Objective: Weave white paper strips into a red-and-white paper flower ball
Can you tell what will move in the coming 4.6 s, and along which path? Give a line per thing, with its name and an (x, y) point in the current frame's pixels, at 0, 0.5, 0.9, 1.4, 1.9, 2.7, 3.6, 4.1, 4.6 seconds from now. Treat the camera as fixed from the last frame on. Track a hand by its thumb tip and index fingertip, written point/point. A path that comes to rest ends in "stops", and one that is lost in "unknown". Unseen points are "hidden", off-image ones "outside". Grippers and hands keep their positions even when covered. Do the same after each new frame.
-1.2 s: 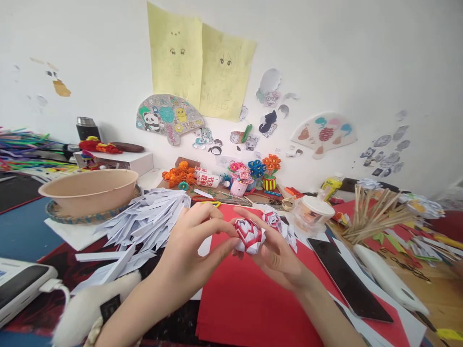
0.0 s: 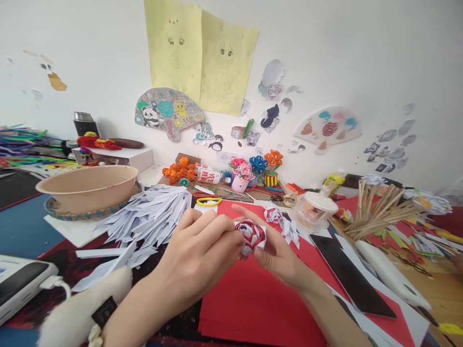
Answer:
red-and-white woven paper flower: (250, 236) (249, 240) (248, 239) (249, 239) (251, 238) (254, 240) (251, 240) (256, 229) (270, 215)
left hand: (236, 237)/(238, 247) (239, 243)/(239, 252) (238, 239)/(234, 251) (240, 245)/(239, 249) (244, 240)/(240, 250) (250, 244)/(250, 251) (245, 245)/(249, 253) (245, 228)/(249, 229) (255, 226)/(267, 224)
right hand: (252, 251)/(235, 209) (251, 256)/(232, 210) (248, 255)/(232, 209) (249, 253)/(233, 209) (253, 253)/(236, 209) (260, 252)/(235, 213) (255, 253)/(233, 211) (259, 236)/(238, 207) (262, 221)/(254, 201)

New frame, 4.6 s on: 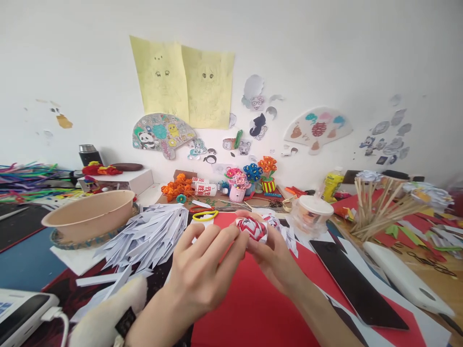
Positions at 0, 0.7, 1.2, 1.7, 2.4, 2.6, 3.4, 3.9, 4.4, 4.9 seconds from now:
red-and-white woven paper flower: (251, 229) (251, 234) (252, 235) (252, 235) (252, 236) (253, 232) (244, 242) (244, 236) stops
left hand: (235, 243)/(247, 240) (232, 255)/(238, 244) (235, 248)/(239, 246) (231, 248)/(244, 243) (243, 253)/(253, 252) (239, 252)/(251, 249) (238, 241)/(227, 246) (241, 246)/(240, 221) (239, 250)/(245, 226) (239, 246)/(241, 226)
right hand: (243, 237)/(238, 216) (238, 242)/(239, 211) (238, 242)/(242, 209) (238, 241)/(244, 208) (239, 242)/(246, 209) (240, 239)/(247, 206) (234, 258)/(230, 217) (240, 256)/(239, 205) (235, 259)/(237, 222) (239, 266)/(235, 217)

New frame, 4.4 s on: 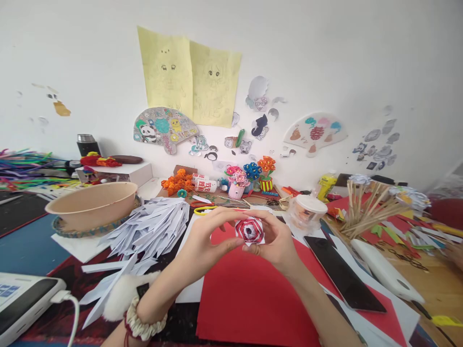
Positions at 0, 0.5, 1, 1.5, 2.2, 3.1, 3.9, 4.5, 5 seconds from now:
red-and-white woven paper flower: (250, 230) (247, 229) (247, 227) (250, 230) (249, 226) (241, 220) (243, 225) (244, 227) (244, 229)
left hand: (244, 240)/(250, 218) (244, 236)/(246, 218) (248, 244)/(248, 214) (246, 245)/(250, 221) (249, 241)/(247, 215) (237, 232)/(235, 213) (236, 236)/(236, 211) (244, 238)/(242, 214) (246, 242)/(243, 220)
right hand: (241, 247)/(242, 215) (244, 253)/(240, 210) (256, 249)/(242, 208) (254, 248)/(249, 216) (255, 245)/(249, 213) (244, 241)/(243, 203) (240, 239)/(241, 206) (246, 239)/(243, 210) (249, 236)/(243, 213)

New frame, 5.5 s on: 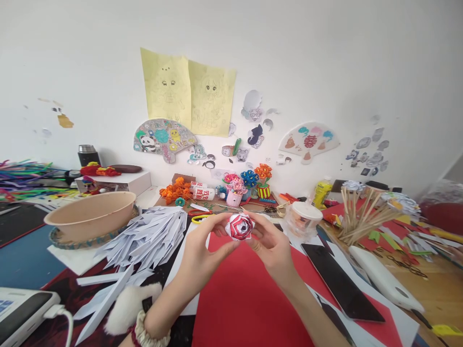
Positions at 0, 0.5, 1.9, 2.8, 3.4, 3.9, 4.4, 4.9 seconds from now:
red-and-white woven paper flower: (240, 227) (242, 230) (243, 231) (244, 231) (242, 234) stops
left hand: (236, 239)/(231, 215) (239, 244)/(235, 225) (244, 249)/(237, 219) (227, 236)/(232, 234) (226, 236)/(229, 245) (226, 243)/(235, 244) (229, 246)/(240, 245) (226, 235)/(231, 238)
right hand: (245, 238)/(247, 213) (245, 240)/(243, 217) (247, 244)/(245, 211) (249, 243)/(237, 222) (242, 249)/(238, 227) (245, 246)/(241, 225) (248, 246)/(242, 223) (249, 249)/(236, 229)

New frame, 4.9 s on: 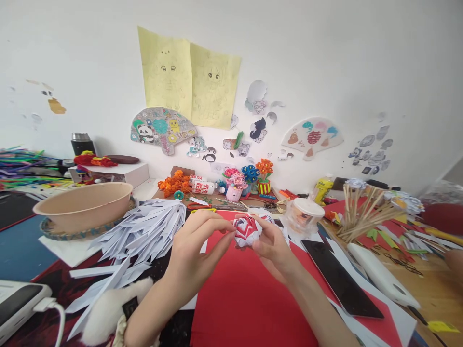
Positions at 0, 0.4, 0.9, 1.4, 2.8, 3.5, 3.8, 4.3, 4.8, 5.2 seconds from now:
left hand: (228, 230)/(234, 233) (233, 234)/(233, 233) (233, 232)/(233, 240) (230, 232)/(234, 238) (231, 242)/(245, 236) (230, 233)/(234, 236) (228, 232)/(231, 240) (224, 236)/(239, 237) (223, 229)/(233, 233) (228, 234)/(233, 240)
right hand: (253, 244)/(239, 224) (250, 246)/(238, 222) (249, 248)/(237, 226) (250, 248)/(237, 223) (252, 245)/(243, 218) (253, 245)/(235, 225) (248, 246)/(233, 232) (251, 242)/(238, 235) (255, 243)/(236, 239) (255, 238)/(240, 249)

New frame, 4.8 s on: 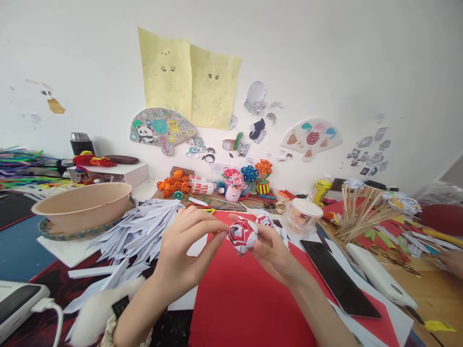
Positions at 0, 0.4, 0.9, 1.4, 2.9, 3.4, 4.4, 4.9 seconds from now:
left hand: (222, 229)/(232, 233) (227, 234)/(232, 240) (226, 233)/(229, 243) (227, 240)/(240, 239) (224, 231)/(226, 241) (223, 235)/(236, 238) (226, 231)/(227, 237) (233, 237)/(234, 244)
right hand: (253, 243)/(235, 239) (254, 238)/(238, 249) (251, 237)/(230, 243) (257, 231)/(235, 225) (244, 244)/(226, 228) (246, 240)/(231, 220) (240, 255)/(233, 219) (242, 253)/(239, 219)

